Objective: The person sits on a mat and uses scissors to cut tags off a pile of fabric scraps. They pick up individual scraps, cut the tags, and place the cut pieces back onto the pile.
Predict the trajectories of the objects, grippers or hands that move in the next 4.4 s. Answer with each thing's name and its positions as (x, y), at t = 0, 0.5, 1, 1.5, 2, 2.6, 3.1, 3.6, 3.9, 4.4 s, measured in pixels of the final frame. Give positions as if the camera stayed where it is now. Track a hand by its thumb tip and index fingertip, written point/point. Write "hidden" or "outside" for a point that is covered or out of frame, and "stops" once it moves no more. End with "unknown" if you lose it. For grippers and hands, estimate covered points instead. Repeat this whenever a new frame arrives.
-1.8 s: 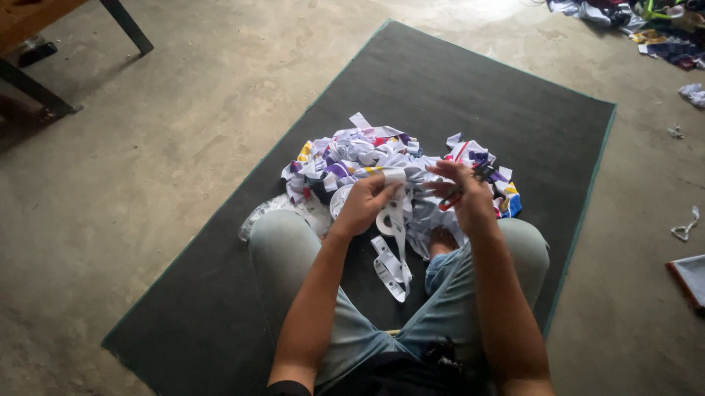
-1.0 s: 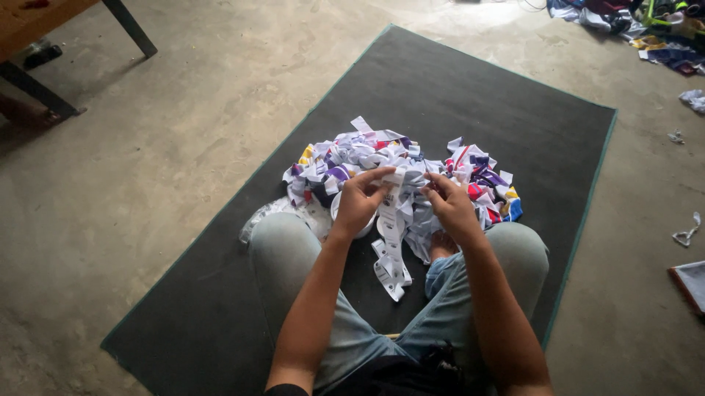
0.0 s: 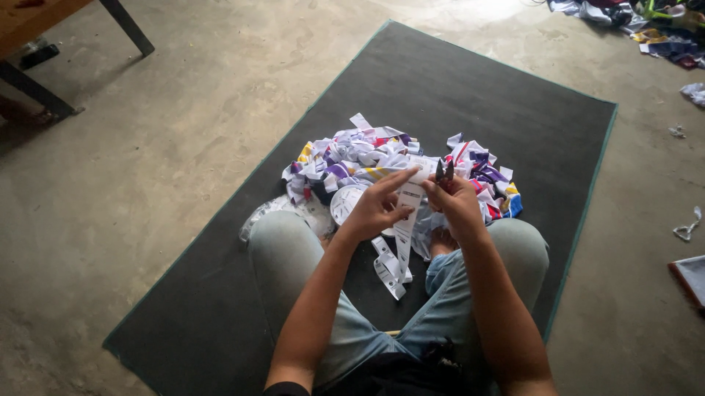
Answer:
small thread snips: (444, 176) (438, 180) (423, 200) stops
right hand: (425, 181)/(426, 184) (425, 186)/(432, 193) (416, 203)/(424, 203) (416, 205)/(421, 205) (417, 203)/(421, 205) stops

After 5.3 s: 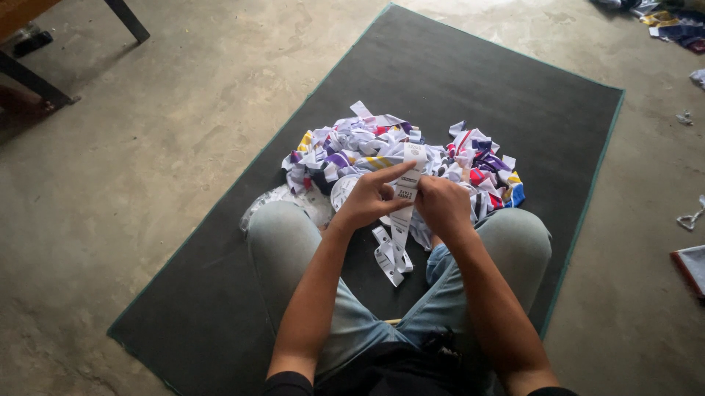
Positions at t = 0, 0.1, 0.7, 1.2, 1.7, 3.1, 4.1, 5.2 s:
small thread snips: hidden hidden (426, 172) (462, 163) (474, 183) (444, 125) (470, 121) (431, 141)
long white printed label ribbon: (401, 219) (400, 219) (398, 219) (414, 219) (420, 221) (398, 199) (406, 187) (390, 195)
cut white label: hidden hidden (402, 157) (366, 165) (350, 201) hidden hidden hidden
left hand: (410, 204)/(413, 158) (411, 204)/(413, 159) (407, 195)/(402, 148) (368, 170)/(366, 165) (356, 206)/(340, 199) (427, 155)/(420, 149) (415, 170)/(419, 162) (396, 140)/(399, 140)
right hand: (415, 188)/(421, 194) (414, 189)/(421, 193) (412, 178)/(414, 191) (439, 165)/(439, 170) (445, 184)/(446, 191) (419, 131)/(424, 132) (445, 126)/(444, 127) (407, 152)/(410, 146)

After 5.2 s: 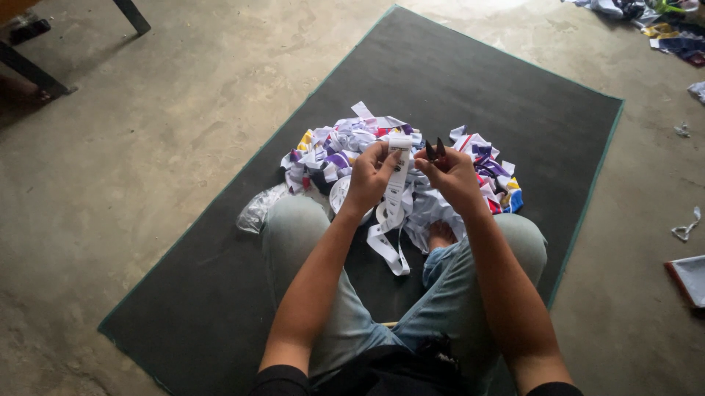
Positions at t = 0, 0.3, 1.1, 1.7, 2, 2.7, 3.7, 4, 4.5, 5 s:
small thread snips: (436, 153) (435, 154) (441, 150) (441, 151) (443, 158) (434, 169) (435, 172) stops
long white printed label ribbon: (393, 205) (391, 205) (393, 207) (397, 207) (396, 206) (402, 206) stops
left hand: (401, 151)/(404, 151) (405, 155)/(407, 154) (416, 169)/(410, 135) (415, 173)/(422, 163) (409, 168)/(416, 149) (414, 179)/(421, 150) stops
right hand: (412, 163)/(414, 157) (413, 163)/(415, 158) (418, 158)/(424, 165) (418, 156)/(426, 165) (430, 161)/(440, 166) (428, 169)/(431, 165) (429, 170)/(432, 165) (428, 171)/(431, 170) stops

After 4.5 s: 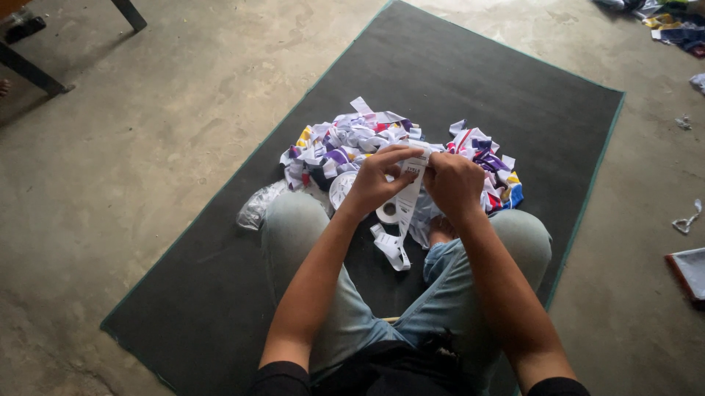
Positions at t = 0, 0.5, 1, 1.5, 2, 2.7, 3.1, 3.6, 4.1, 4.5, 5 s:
small thread snips: (430, 168) (429, 169) (432, 165) (436, 162) (440, 159) (456, 149) (489, 143) (501, 156) (499, 167) (486, 154) (486, 157)
long white printed label ribbon: (407, 205) (403, 205) (404, 204) (405, 205) (397, 204) (396, 203) (415, 187) (432, 199) (442, 204) (440, 204) (425, 191)
cut white label: hidden hidden hidden hidden hidden (408, 144) (384, 163) (354, 204) (353, 202) (363, 209) (353, 201)
left hand: (414, 176)/(422, 147) (416, 175)/(422, 147) (414, 178)/(422, 149) (415, 177)/(422, 149) (409, 167)/(413, 136) (412, 160)/(413, 138) (388, 157)/(389, 156) (362, 213)/(359, 209) (362, 203)/(356, 208) (367, 214)/(366, 214) (370, 232)/(370, 216)
right hand: (428, 165)/(433, 170) (429, 165)/(432, 169) (429, 166)/(434, 167) (427, 168)/(434, 167) (432, 159)/(443, 166) (428, 154)/(428, 153) (459, 140)/(459, 138) (466, 153)/(466, 149) (463, 162)/(463, 159) (454, 152)/(453, 150) (457, 156)/(455, 152)

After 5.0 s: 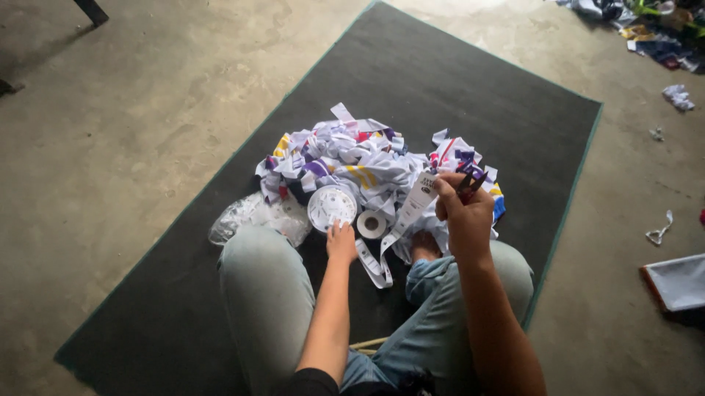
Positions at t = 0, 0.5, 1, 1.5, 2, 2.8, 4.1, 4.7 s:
small thread snips: (469, 185) (466, 186) (463, 199) (464, 193) (464, 191) (464, 186) (471, 176) (473, 168)
long white printed label ribbon: (405, 218) (407, 226) (409, 235) (415, 240) (401, 216) (403, 219) (400, 241) (401, 224)
cut white label: (334, 212) (332, 209) (327, 210) (329, 212) (347, 203) (328, 204) hidden hidden
left hand: (351, 245)/(351, 228) (329, 219)/(309, 205) (339, 228)/(335, 218) (342, 221)/(336, 213) (360, 227)/(360, 214) (337, 225)/(322, 205) (426, 209)/(416, 209) (410, 213)/(413, 190)
right hand: (439, 182)/(437, 178) (436, 182)/(435, 179) (431, 195)/(430, 191) (434, 190)/(432, 184) (430, 186)/(428, 184) (430, 181)/(427, 178) (439, 175)/(439, 169) (441, 164)/(443, 160)

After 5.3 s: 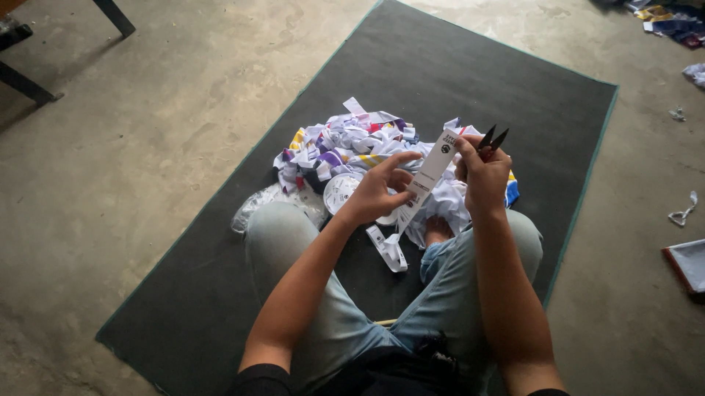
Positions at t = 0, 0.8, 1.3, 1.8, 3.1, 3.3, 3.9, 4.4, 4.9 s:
small thread snips: (489, 145) (468, 145) (428, 150) (450, 157) (471, 146) (471, 144) (471, 145) (437, 146) (415, 163)
long white printed label ribbon: (413, 201) (406, 215) (388, 205) (403, 215) (409, 216) (404, 213) (411, 208) (395, 208) (394, 205)
left hand: (416, 197)/(422, 154) (412, 184)/(418, 164) (398, 166)/(398, 143) (415, 195)/(419, 158) (414, 211)/(431, 195) (412, 202)/(428, 187) (417, 201)/(431, 188) (409, 178)/(414, 159) (408, 167)/(406, 158)
right hand: (458, 141)/(459, 136) (448, 151)/(458, 142) (430, 167)/(424, 156) (431, 161)/(426, 158) (443, 150)/(447, 150) (443, 149)/(449, 151) (445, 147)/(449, 149) (420, 161)/(429, 150) (407, 175)/(409, 163)

